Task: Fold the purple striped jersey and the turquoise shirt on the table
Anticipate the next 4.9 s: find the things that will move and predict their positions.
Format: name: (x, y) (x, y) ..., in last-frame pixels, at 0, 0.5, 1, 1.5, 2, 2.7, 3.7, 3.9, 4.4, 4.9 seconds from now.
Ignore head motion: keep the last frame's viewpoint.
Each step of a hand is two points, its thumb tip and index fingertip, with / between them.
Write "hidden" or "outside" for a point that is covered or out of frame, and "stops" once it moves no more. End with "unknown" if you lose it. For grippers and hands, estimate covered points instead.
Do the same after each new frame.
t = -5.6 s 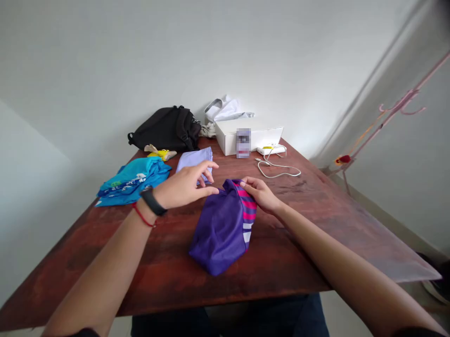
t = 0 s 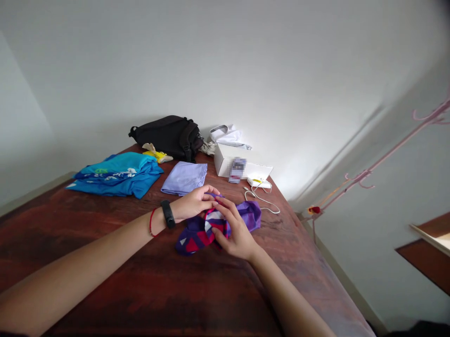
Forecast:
purple jersey with pink striped sleeve: (214, 227) (217, 228) (219, 227) (217, 220) (220, 224) (231, 231) (248, 224) (251, 223) (244, 222) (245, 220)
left hand: (220, 204)/(220, 197) (223, 206)/(222, 197) (225, 227)/(224, 204) (216, 198)/(213, 202) (221, 208)/(222, 210) (218, 222)/(222, 212) (211, 215)/(214, 211) (208, 203)/(214, 201) (206, 240)/(210, 246) (212, 225)/(222, 212)
right hand: (216, 231)/(212, 205) (225, 220)/(218, 203) (227, 213)/(222, 202) (238, 201)/(237, 202) (234, 211)/(236, 194) (249, 203)/(247, 204) (289, 195)/(287, 195) (296, 194)/(292, 195) (284, 193)/(279, 195) (283, 192)/(279, 196)

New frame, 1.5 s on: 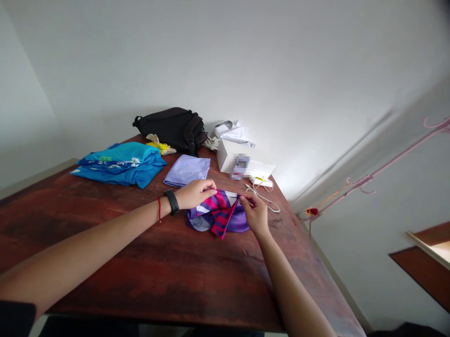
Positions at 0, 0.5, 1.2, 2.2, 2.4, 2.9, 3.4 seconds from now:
purple jersey with pink striped sleeve: (219, 213) (223, 217) (232, 225) (250, 219) (252, 219) (245, 218) (246, 216)
left hand: (219, 192)/(215, 196) (224, 202)/(225, 204) (219, 215)/(224, 206) (213, 209)/(216, 205) (211, 197)/(217, 195) (207, 233)/(210, 239) (213, 219)/(223, 206)
right hand: (241, 196)/(240, 198) (237, 206)/(239, 189) (252, 199)/(250, 200) (294, 193)/(290, 194) (300, 193)/(296, 194) (287, 191)/(282, 193) (287, 190)/(283, 194)

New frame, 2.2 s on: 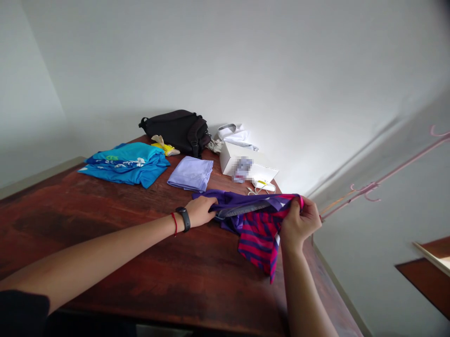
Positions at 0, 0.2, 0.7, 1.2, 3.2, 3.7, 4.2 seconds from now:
purple jersey with pink striped sleeve: (252, 223) (254, 222) (247, 221) (248, 219) (195, 270) (186, 262) (185, 264)
left hand: (215, 211)/(218, 207) (213, 199)/(219, 197) (209, 234)/(212, 241) (215, 221)/(225, 208) (178, 175)/(175, 173) (170, 199)/(166, 194) (140, 197)/(146, 194)
right hand: (296, 198)/(293, 199) (303, 198)/(299, 199) (290, 196)/(285, 198) (290, 195)/(285, 198) (278, 213)/(270, 213) (247, 213)/(247, 216) (221, 225)/(220, 217)

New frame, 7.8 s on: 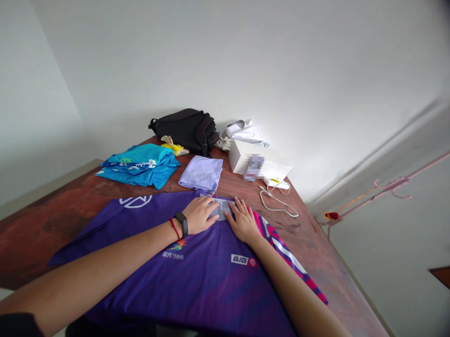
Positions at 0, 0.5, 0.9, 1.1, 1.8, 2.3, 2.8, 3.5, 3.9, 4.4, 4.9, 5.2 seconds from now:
purple jersey with pink striped sleeve: (198, 266) (198, 267) (198, 266) (198, 266) (199, 264) (198, 263) (196, 261) (188, 272) (189, 274) (194, 246) (193, 241) (191, 244)
left hand: (218, 216)/(220, 207) (217, 220)/(219, 203) (217, 222)/(220, 205) (217, 223)/(219, 204) (194, 214)/(197, 198) (135, 215)/(145, 199) (109, 206)/(119, 186) (253, 260)/(255, 239) (278, 254)/(265, 227) (308, 291)/(298, 255) (303, 263)/(295, 242) (293, 256)/(295, 246)
right hand: (226, 212)/(228, 202) (230, 218)/(233, 203) (232, 219)/(234, 204) unknown

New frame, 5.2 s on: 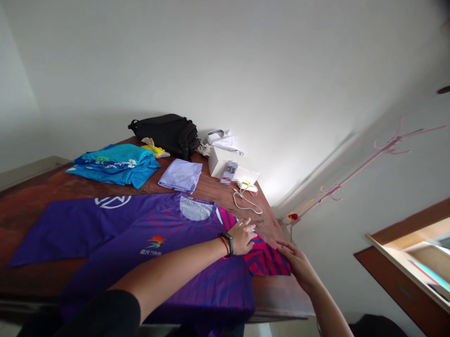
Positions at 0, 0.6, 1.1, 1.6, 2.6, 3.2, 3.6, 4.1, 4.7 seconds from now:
purple jersey with pink striped sleeve: (167, 242) (165, 239) (157, 239) (158, 240) (154, 241) (155, 239) (154, 234) (155, 233) (166, 255)
left hand: (255, 244)/(258, 237) (249, 214)/(255, 223) (251, 237)/(255, 229) (246, 236)/(250, 219) (233, 225)/(243, 221) (228, 228)/(237, 221) (223, 219)/(233, 219) (225, 229)/(231, 215) (213, 226)/(225, 218)
right hand: (277, 246)/(275, 243) (254, 227)/(254, 225) (250, 239)/(249, 234) (253, 268)/(255, 267) (258, 274)/(253, 268) (249, 270)/(248, 269) (250, 271)/(246, 264) (249, 273)/(246, 252) (244, 272)/(243, 250)

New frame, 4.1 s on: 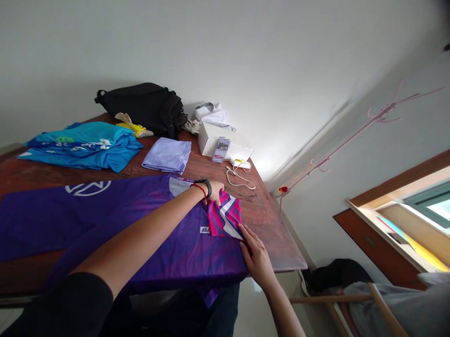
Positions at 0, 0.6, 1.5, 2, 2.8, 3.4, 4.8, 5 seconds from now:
purple jersey with pink striped sleeve: (144, 217) (158, 236) (155, 216) (156, 206) (153, 212) (156, 209) (161, 236) (162, 236)
left hand: (218, 206)/(223, 192) (206, 204)/(218, 196) (216, 248)/(229, 233) (231, 253)/(238, 237) (228, 241)/(228, 238) (238, 236)/(236, 221) (215, 197)/(217, 188) (214, 194)/(216, 186)
right hand: (242, 243)/(239, 225) (238, 243)/(236, 224) (225, 202)/(223, 192) (230, 201)/(229, 191) (238, 200)/(238, 200) (237, 199)/(237, 199) (225, 211)/(223, 211) (225, 210)/(223, 210)

